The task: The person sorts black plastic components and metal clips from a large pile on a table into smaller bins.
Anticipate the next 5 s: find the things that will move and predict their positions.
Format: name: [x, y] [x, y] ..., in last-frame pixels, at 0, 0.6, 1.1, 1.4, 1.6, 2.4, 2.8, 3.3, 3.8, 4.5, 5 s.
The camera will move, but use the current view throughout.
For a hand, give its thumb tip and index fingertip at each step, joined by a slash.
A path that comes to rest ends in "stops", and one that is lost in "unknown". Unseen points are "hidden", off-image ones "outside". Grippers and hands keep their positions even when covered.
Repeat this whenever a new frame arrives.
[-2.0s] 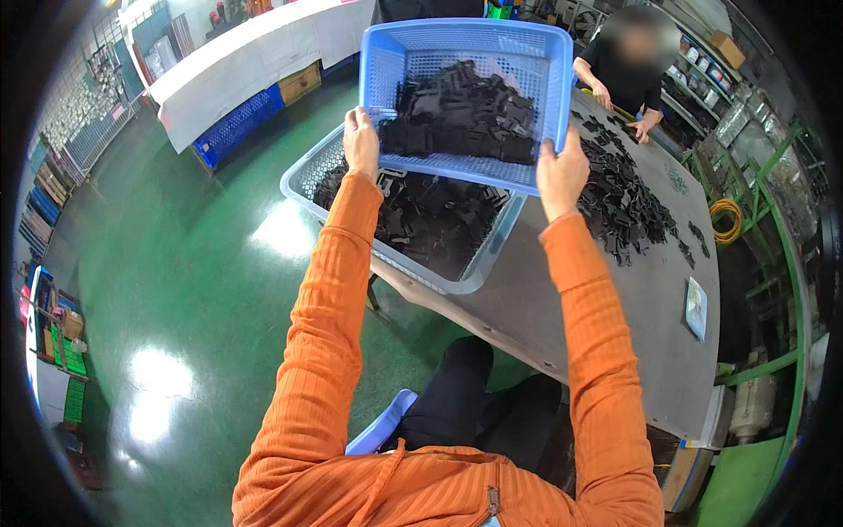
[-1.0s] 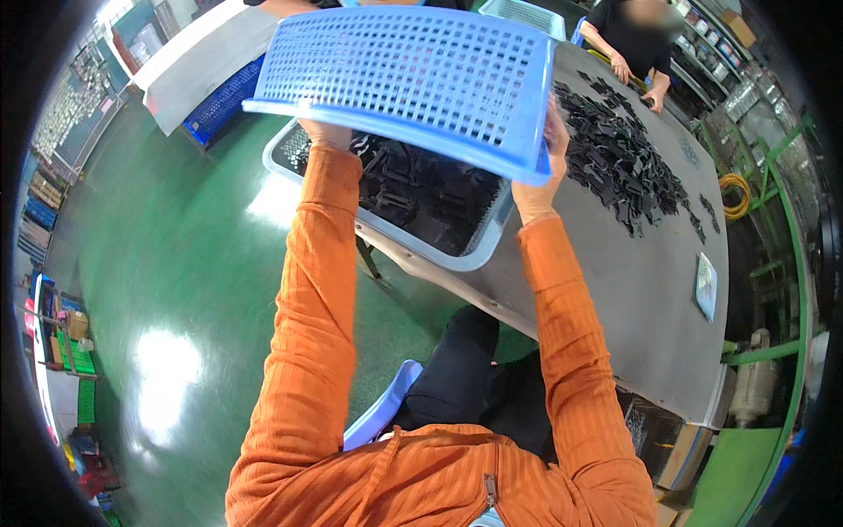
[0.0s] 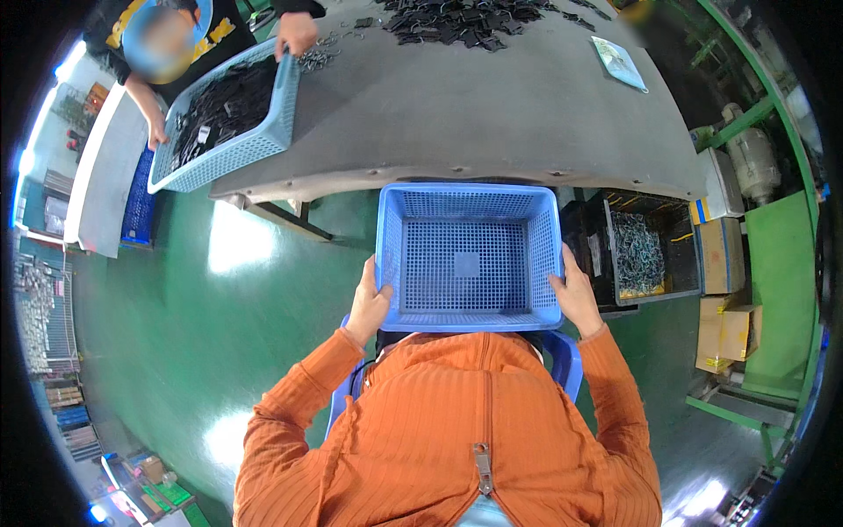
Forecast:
bunch of black buckles with hooks: hidden [471, 20] [469, 37] [473, 48] [478, 68] [471, 77] [479, 70] [492, 70] [486, 68] [487, 67] [480, 70]
left hand: [387, 287]/[380, 253] [403, 78]/[396, 57] [443, 20]/[432, 11] [456, 42]/[452, 25] [462, 58]/[459, 48] [446, 75]/[438, 72] [441, 50]/[436, 49] [467, 69]/[467, 58] [456, 35]/[456, 36] [460, 51]/[460, 56] [450, 94]/[440, 90]
right hand: [551, 276]/[561, 239] [549, 74]/[555, 64] [492, 15]/[506, 9] [480, 31]/[483, 25] [488, 52]/[491, 47] [459, 62]/[468, 65] [500, 48]/[506, 54] [523, 44]/[526, 51] [526, 50]/[532, 57] [514, 52]/[513, 53] [527, 79]/[529, 78]

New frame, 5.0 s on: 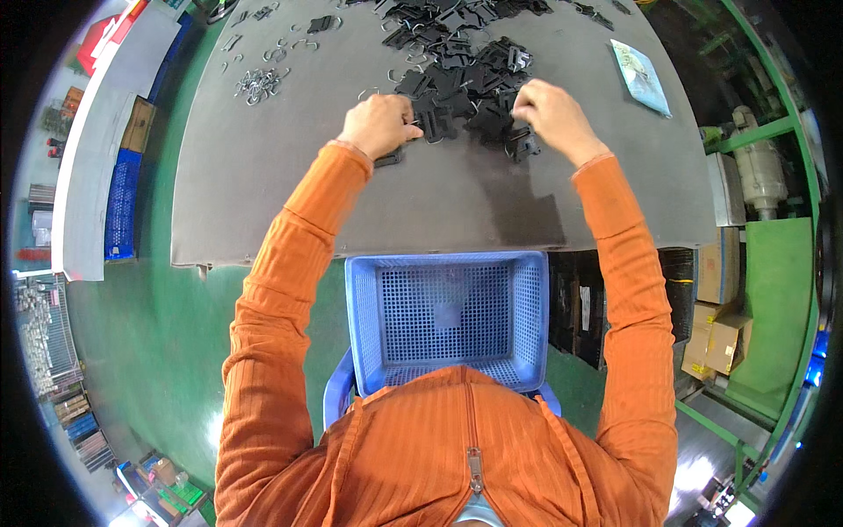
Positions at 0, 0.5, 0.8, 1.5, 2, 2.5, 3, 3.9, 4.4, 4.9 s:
bunch of black buckles with hooks: [454, 103] [460, 110] [471, 106] [462, 106] [462, 113] [478, 116] [460, 115] [437, 126] [433, 114] [439, 114]
left hand: [415, 129]/[403, 121] [380, 88]/[383, 91] [430, 106]/[423, 92] [494, 136]/[482, 112] [489, 187]/[489, 167] [462, 89]/[466, 88] [455, 53]/[466, 42] [437, 75]/[442, 78] [403, 134]/[383, 107] [427, 114]/[423, 75]
right hand: [519, 109]/[521, 106] [552, 116]/[546, 116] [536, 128]/[538, 113] [582, 119]/[585, 110] [500, 149]/[507, 122] [530, 137]/[534, 120] [473, 140]/[486, 104] [455, 225]/[456, 190] [462, 113]/[450, 100] [497, 85]/[505, 84]

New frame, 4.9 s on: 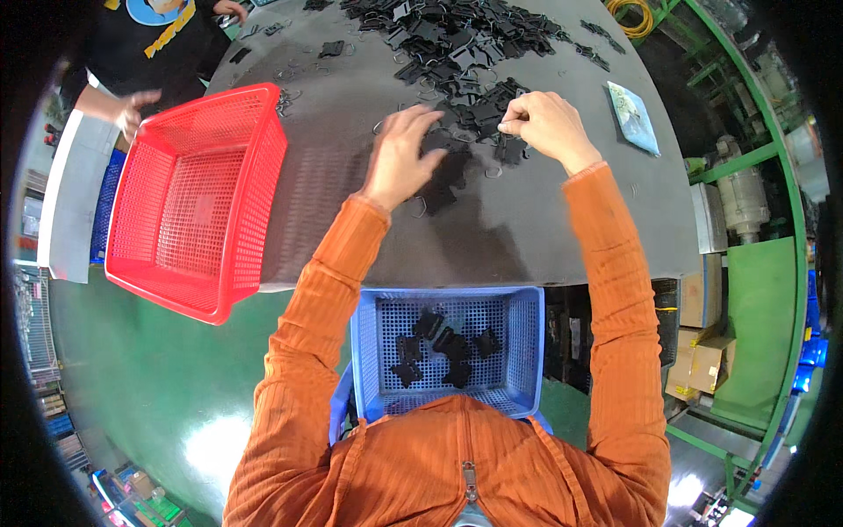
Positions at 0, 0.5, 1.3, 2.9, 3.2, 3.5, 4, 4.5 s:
bunch of black buckles with hooks: [450, 152] [438, 138] [461, 151] [432, 176] [428, 179] [421, 178] [431, 217] [467, 335]
left hand: [439, 151]/[439, 112] [498, 143]/[500, 127] [425, 120]/[434, 113] [365, 207]/[360, 202] [377, 199]/[370, 179] [342, 212]/[340, 207] [416, 200]/[416, 166] [447, 246]/[455, 231]
right hand: [506, 127]/[513, 126] [531, 109]/[522, 106] [518, 179]/[528, 161] [472, 193]/[479, 166] [445, 212]/[451, 184] [457, 167]/[466, 138] [451, 219]/[457, 176] [516, 255]/[510, 235]

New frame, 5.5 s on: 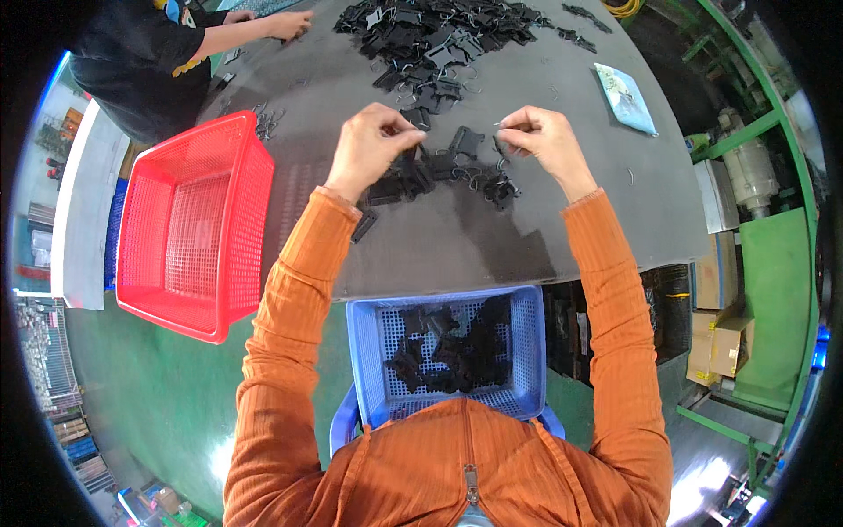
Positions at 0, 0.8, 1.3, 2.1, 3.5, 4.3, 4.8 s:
left hand: [419, 135]/[409, 131] [414, 132]/[402, 124] [470, 171]/[469, 146] [474, 144]/[465, 145] [450, 123]/[449, 106] [409, 220]/[415, 212] [401, 117]/[394, 110]
right hand: [501, 132]/[503, 127] [511, 172]/[515, 166] [527, 152]/[534, 154] [523, 161]/[529, 155] [531, 139]/[529, 125] [484, 254]/[487, 240] [400, 158]/[406, 130]

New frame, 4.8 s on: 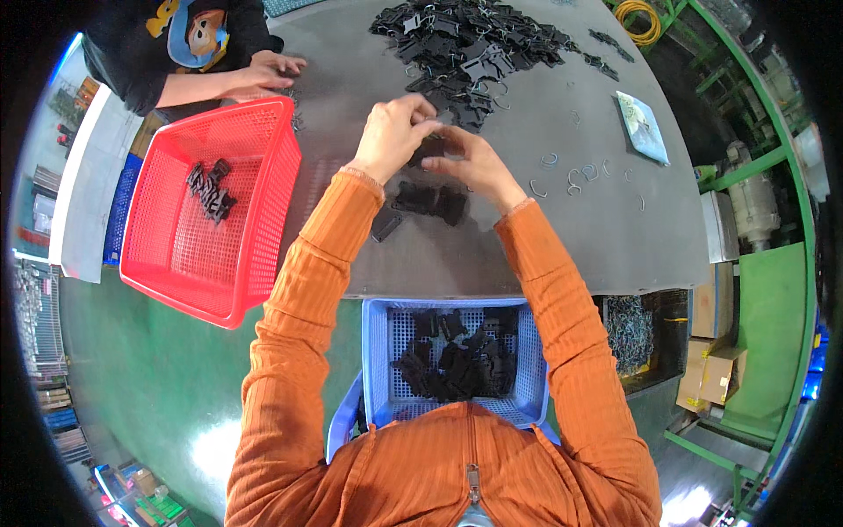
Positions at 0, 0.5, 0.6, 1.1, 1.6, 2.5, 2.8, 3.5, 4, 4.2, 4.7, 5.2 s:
bunch of small metal hooks: [490, 173] [490, 173] [490, 173] [490, 173] [490, 173] [494, 180] [510, 195] [635, 330] hidden hidden hidden hidden
handful of black buckles with hooks: hidden hidden hidden hidden [465, 111] [465, 111] [465, 111] [465, 111] [465, 111] [470, 107] [477, 156] [493, 183]
left hand: [434, 122]/[427, 114] [414, 116]/[410, 109] [395, 137]/[389, 127] [423, 236]/[424, 198] [362, 224]/[350, 187] [472, 186]/[479, 168] [372, 151]/[382, 144] [371, 150]/[382, 144] [420, 114]/[405, 96] [450, 92]/[435, 74] [459, 150]/[462, 148] [470, 122]/[475, 116]
right hand: [429, 162]/[435, 135] [435, 151]/[439, 129] [422, 164]/[420, 131] [456, 225]/[450, 193] [556, 211]/[564, 190] [492, 169]/[486, 147] [422, 224]/[421, 186] [640, 264]/[648, 247] [566, 182]/[582, 160] [493, 111]/[510, 90] [474, 172]/[481, 143] [525, 143]/[523, 132]

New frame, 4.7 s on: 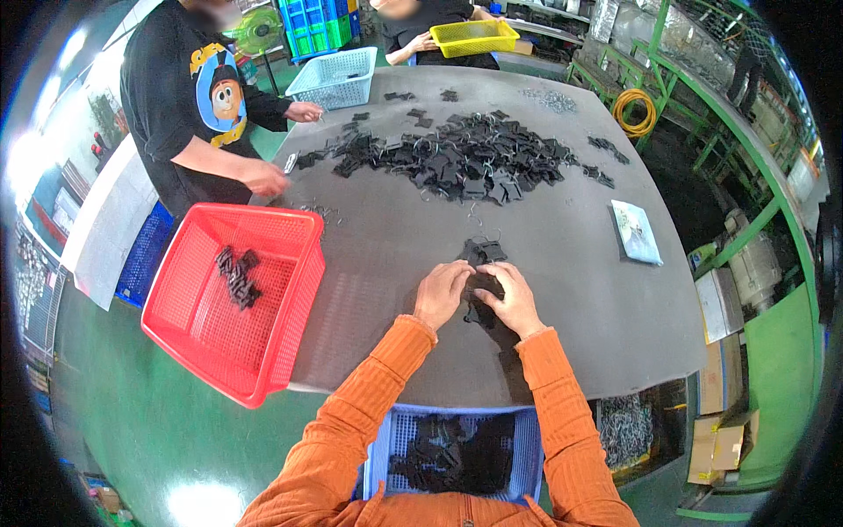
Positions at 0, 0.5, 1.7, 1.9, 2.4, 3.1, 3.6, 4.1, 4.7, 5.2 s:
handful of black buckles with hooks: [481, 279] [492, 305] [489, 305] [489, 304] [484, 299] [484, 300] [492, 294] [494, 294] [481, 291] [475, 284]
left hand: [466, 272]/[469, 269] [476, 249]/[481, 244] [462, 251]/[466, 241] [457, 238]/[458, 227] [439, 243]/[438, 238] [443, 301]/[440, 289] [444, 292]/[444, 290] [444, 259]/[445, 252] [435, 255]/[433, 250] [392, 276]/[395, 269]
right hand: [479, 292]/[486, 265] [524, 268]/[523, 256] [539, 272]/[546, 286] [546, 271]/[548, 287] [544, 281]/[546, 292] [502, 280]/[511, 277] [540, 261]/[536, 258] [551, 270]/[547, 269] [588, 294]/[592, 285] [591, 311]/[590, 308]

